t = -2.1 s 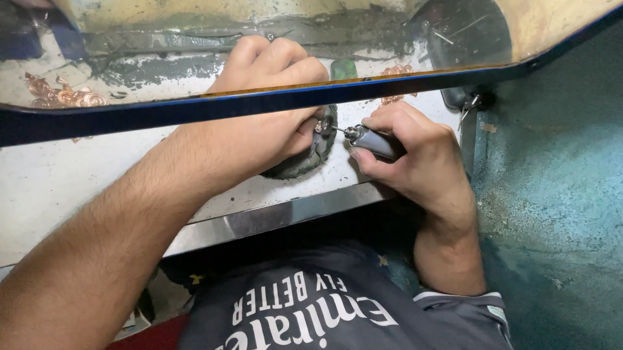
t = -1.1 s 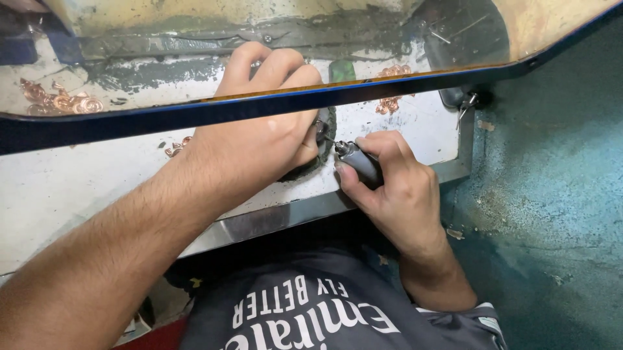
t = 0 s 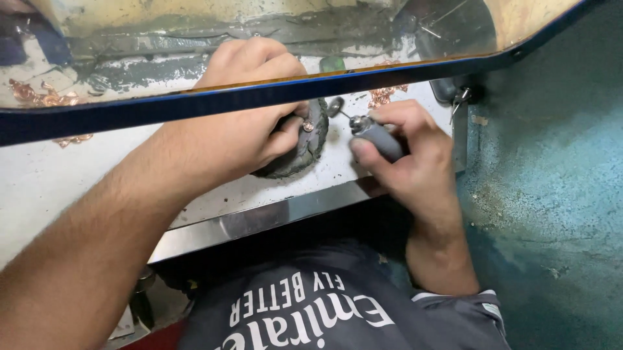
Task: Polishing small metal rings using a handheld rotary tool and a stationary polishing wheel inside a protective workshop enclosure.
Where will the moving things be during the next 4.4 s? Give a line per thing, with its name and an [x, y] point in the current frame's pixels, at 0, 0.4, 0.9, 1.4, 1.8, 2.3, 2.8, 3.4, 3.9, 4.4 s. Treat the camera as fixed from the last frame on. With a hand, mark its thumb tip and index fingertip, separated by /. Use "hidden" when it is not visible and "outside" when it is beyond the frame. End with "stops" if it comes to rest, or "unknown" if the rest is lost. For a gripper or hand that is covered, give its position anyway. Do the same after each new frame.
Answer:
grey handheld rotary tool: [378, 138] [364, 140] [364, 137] [367, 137] [417, 148] [412, 146] [408, 144] [440, 143] [451, 141] [448, 140]
small copper ring: [308, 126] [307, 127] [307, 126] [308, 127] [306, 124] [310, 126] [211, 131] hidden hidden hidden
left hand: [290, 116]/[293, 108] [291, 111]/[294, 109] [293, 104]/[299, 100] [295, 103]/[301, 100] [288, 88]/[284, 108] [302, 115]/[301, 90] [198, 110]/[192, 81] [198, 187]/[193, 173] [361, 62]/[359, 64] [324, 102]/[311, 110]
right hand: [356, 141]/[377, 118] [344, 149]/[356, 122] [346, 145]/[356, 121] [351, 147]/[359, 121] [408, 143]/[424, 131] [400, 145]/[414, 128] [398, 142]/[413, 126] [449, 131]/[451, 124] [473, 122]/[457, 115] [462, 124]/[458, 117]

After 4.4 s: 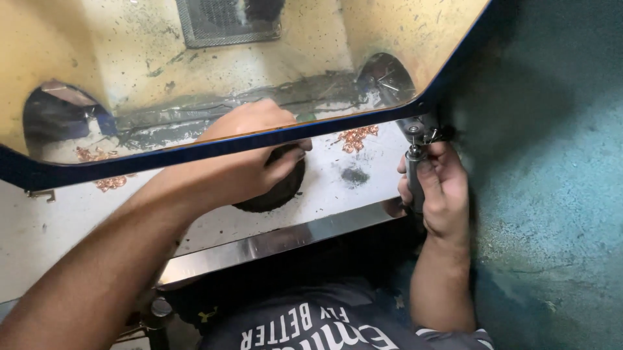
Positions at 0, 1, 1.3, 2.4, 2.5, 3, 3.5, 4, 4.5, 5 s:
grey handheld rotary tool: [416, 175] [379, 170] [379, 170] [348, 156] [347, 157] [347, 157] [354, 176] [352, 178] [353, 181] [351, 166]
left hand: [298, 149]/[288, 156] [282, 170]/[267, 164] [261, 149]/[283, 150] [310, 168]/[299, 138] [309, 167]/[297, 138] [299, 161]/[297, 140] [273, 157]/[282, 159] [273, 147]/[269, 147] [274, 154]/[272, 158] [272, 158]/[267, 147]
right hand: [423, 161]/[423, 155] [374, 167]/[381, 152] [373, 167]/[381, 152] [336, 158]/[352, 140] [334, 159]/[350, 140] [336, 158]/[349, 139] [342, 179]/[359, 157] [339, 181]/[355, 159] [339, 185]/[354, 161] [336, 170]/[360, 147]

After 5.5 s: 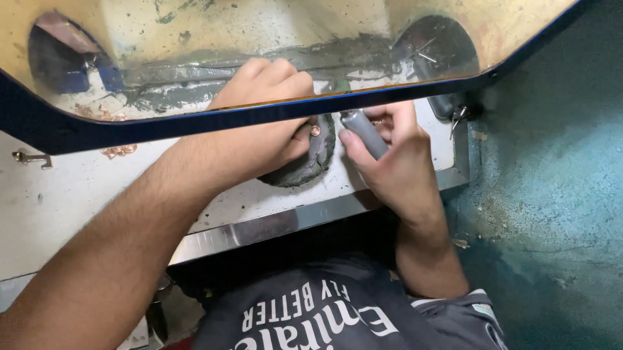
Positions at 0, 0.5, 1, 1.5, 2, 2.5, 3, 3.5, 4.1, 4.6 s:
grey handheld rotary tool: [364, 133] [362, 159] [360, 160] [358, 159] [357, 161] [361, 161] [361, 157] [367, 143] [362, 141] [361, 142]
left hand: [311, 125]/[298, 114] [301, 122]/[294, 120] [300, 119]/[295, 115] [303, 124]/[297, 115] [296, 128]/[297, 118] [298, 130]/[298, 116] [300, 126]/[297, 115] [305, 122]/[301, 111] stops
right hand: [344, 136]/[369, 115] [344, 163]/[367, 143] [343, 167]/[363, 143] [341, 167]/[361, 143] [341, 168]/[361, 144] [345, 168]/[366, 144] [344, 166]/[362, 146] [345, 149]/[366, 127] [349, 143]/[358, 127] [342, 146]/[357, 127]

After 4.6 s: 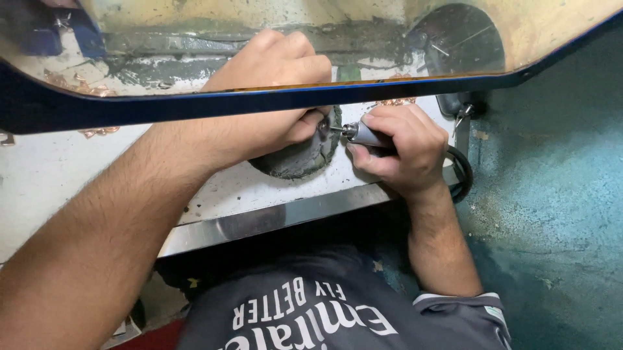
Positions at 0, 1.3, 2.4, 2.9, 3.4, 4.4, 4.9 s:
grey handheld rotary tool: [370, 136] [375, 137] [372, 135] [374, 135] [441, 126] [427, 129] [427, 129]
small copper ring: [321, 124] [329, 121] [328, 117] [327, 118] [325, 119] [270, 120] [241, 120]
left hand: [314, 109]/[308, 98] [311, 108]/[305, 108] [314, 105]/[309, 104] [313, 108]/[306, 106] [327, 96]/[282, 115] [324, 102]/[319, 112] [226, 119]/[217, 109]
right hand: [349, 139]/[366, 120] [362, 141]/[373, 121] [352, 137]/[368, 117] [353, 138]/[371, 120] [421, 130]/[450, 116] [408, 118]/[435, 116] [413, 119]/[435, 113]

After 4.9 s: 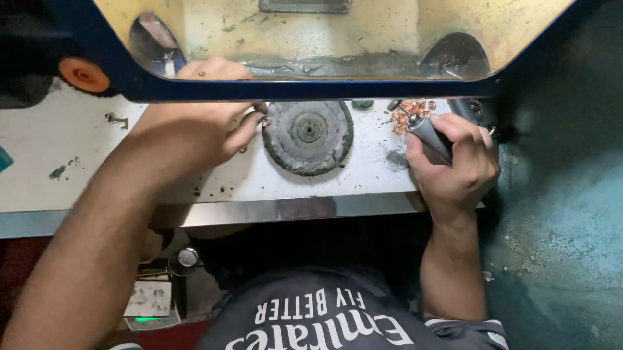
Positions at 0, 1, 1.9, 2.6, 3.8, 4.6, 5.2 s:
grey handheld rotary tool: [429, 139] [461, 150] [415, 152] [396, 131] [380, 155] [376, 154] [382, 155]
left hand: [252, 119]/[247, 112] [391, 114]/[381, 107] [349, 124]/[344, 95] [369, 101]/[343, 95] [323, 120]/[312, 122] stops
right hand: [416, 130]/[434, 123] [461, 146]/[463, 139] [402, 154]/[423, 135] [384, 135]/[402, 118] [361, 160]/[380, 138] [362, 163]/[374, 138] [366, 160]/[383, 138]

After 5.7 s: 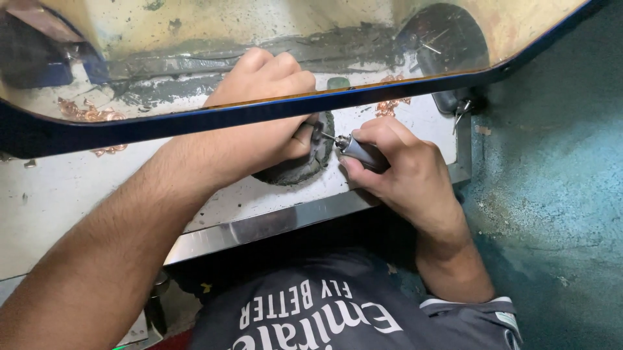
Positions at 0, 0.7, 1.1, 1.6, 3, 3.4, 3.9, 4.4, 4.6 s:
right hand: [347, 161]/[356, 137] [342, 161]/[353, 134] [348, 164]/[359, 137] [347, 161]/[359, 131] [352, 149]/[360, 131] [353, 149]/[361, 131] [353, 159]/[373, 136] [345, 156]/[366, 134] [341, 159]/[362, 134]

